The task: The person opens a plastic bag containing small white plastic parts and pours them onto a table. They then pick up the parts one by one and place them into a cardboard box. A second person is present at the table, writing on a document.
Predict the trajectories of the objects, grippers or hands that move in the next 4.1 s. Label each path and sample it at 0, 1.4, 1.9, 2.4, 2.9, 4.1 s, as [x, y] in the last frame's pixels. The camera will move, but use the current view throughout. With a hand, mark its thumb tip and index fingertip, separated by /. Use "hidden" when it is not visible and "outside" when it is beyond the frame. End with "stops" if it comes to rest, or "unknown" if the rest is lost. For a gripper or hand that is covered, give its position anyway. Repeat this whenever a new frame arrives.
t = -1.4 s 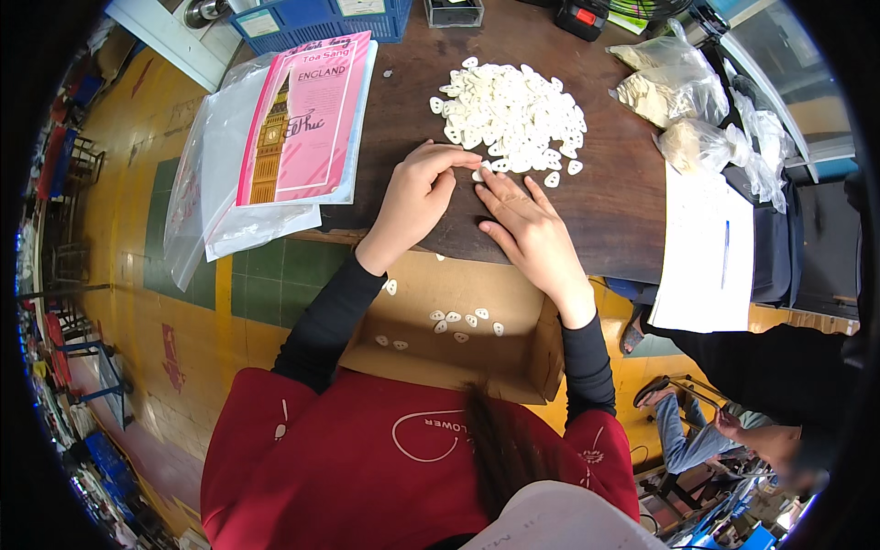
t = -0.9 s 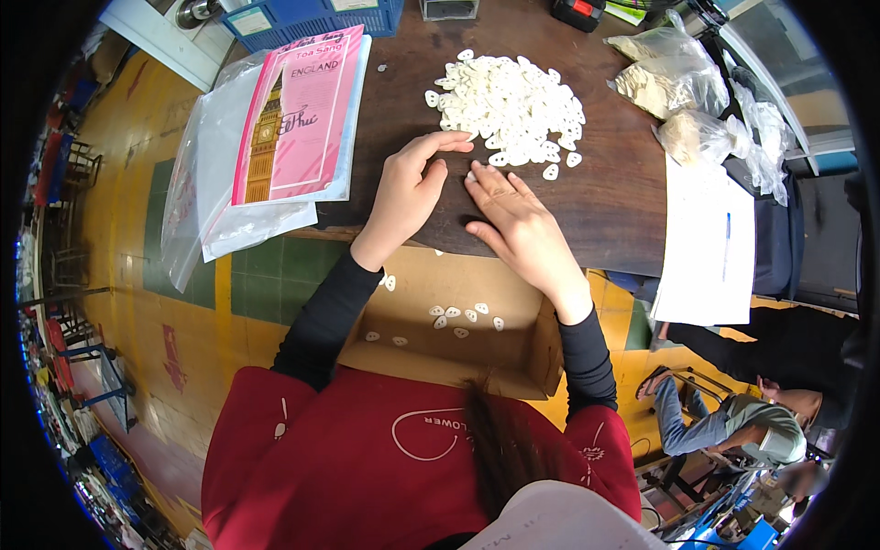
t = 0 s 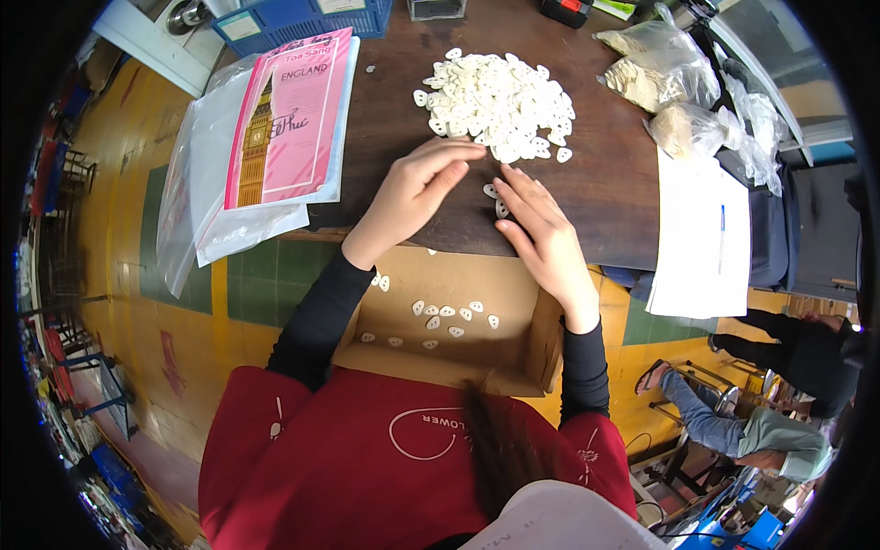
small white plastic part: hidden [493, 188] [490, 193] [484, 210] hidden hidden
left hand: [468, 170]/[482, 155] [480, 205]/[486, 189] [474, 187]/[481, 177] [453, 158]/[463, 147] [418, 136]/[428, 119] [458, 166]/[459, 158]
right hand: [497, 227]/[497, 184] [517, 248]/[511, 211] [497, 228]/[494, 188] [470, 223]/[471, 175] [444, 231]/[443, 169] [503, 245]/[494, 210]

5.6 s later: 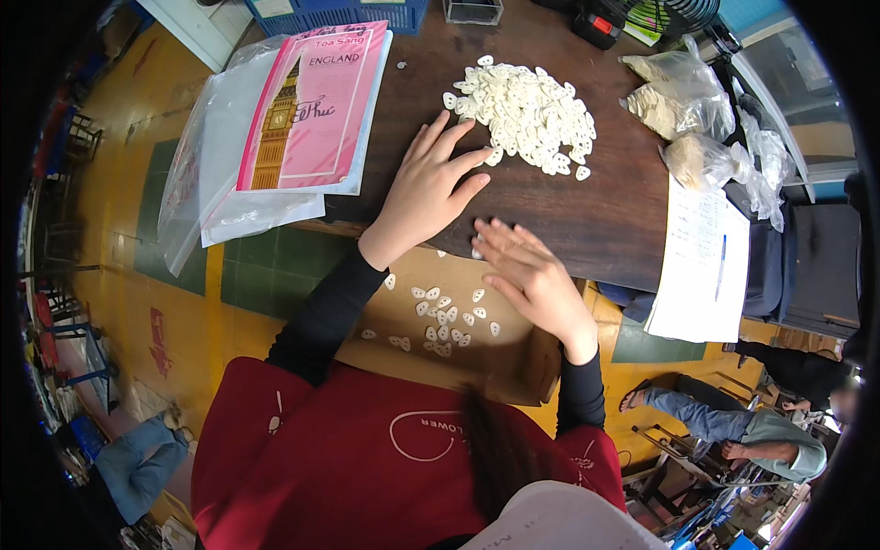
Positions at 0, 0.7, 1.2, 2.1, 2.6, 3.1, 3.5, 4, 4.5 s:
small white plastic part: [494, 157] [477, 167] [477, 167] hidden hidden hidden hidden hidden hidden
small white plastic part: hidden hidden hidden hidden hidden hidden [537, 176] [537, 176] [508, 183]
left hand: [483, 177]/[487, 153] [461, 162]/[465, 129] [454, 159]/[463, 142] [462, 151]/[468, 118] [513, 194]/[527, 162] [507, 195]/[518, 173] [509, 198]/[524, 171] [504, 183]/[504, 168] [497, 167]/[499, 149]
right hand: [489, 282]/[478, 245] [496, 254]/[492, 216] [487, 207]/[488, 164] [561, 201]/[569, 169] [499, 304]/[487, 266] [541, 208]/[548, 174] [531, 240]/[533, 205] [513, 277]/[500, 239] [509, 211]/[510, 174]

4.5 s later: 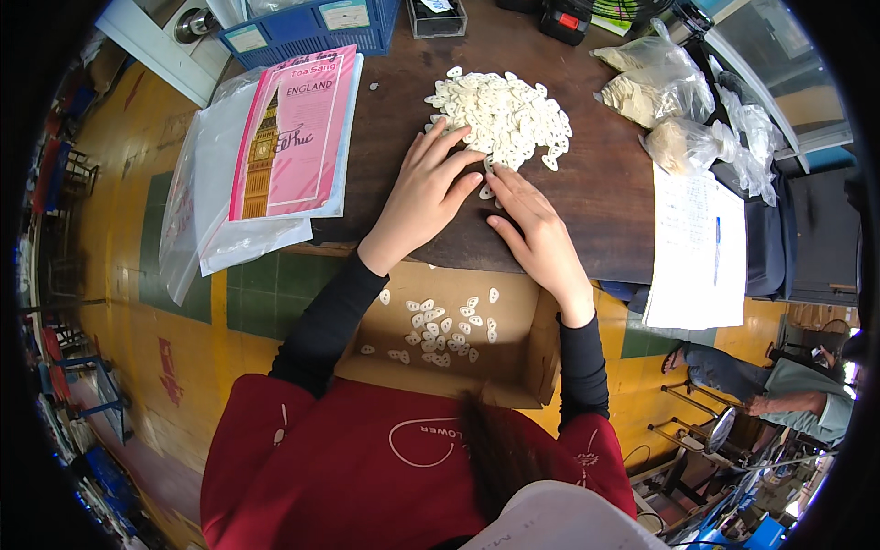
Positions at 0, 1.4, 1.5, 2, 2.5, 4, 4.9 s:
small white plastic part: hidden [468, 204] [468, 204] [439, 267] hidden hidden hidden
left hand: [476, 176]/[477, 159] [452, 189]/[459, 177] [439, 178]/[449, 170] [473, 187]/[482, 153] [446, 187]/[456, 180] [486, 225]/[501, 202] [438, 187]/[448, 162]
right hand: [491, 218]/[489, 182] [484, 218]/[480, 183] [482, 225]/[478, 188] [468, 312]/[446, 277] [477, 223]/[472, 183] [525, 234]/[520, 202] [495, 284]/[489, 242]

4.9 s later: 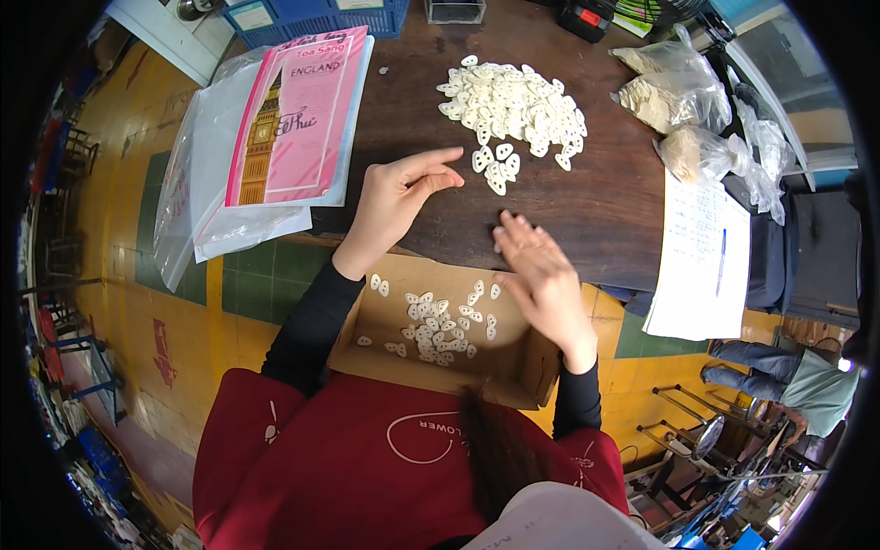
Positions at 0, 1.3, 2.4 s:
left hand: [446, 175]/[457, 149] [478, 199]/[485, 168] [463, 168]/[462, 163]
right hand: [498, 278]/[495, 234] [503, 213]/[499, 179] [480, 225]/[474, 185]

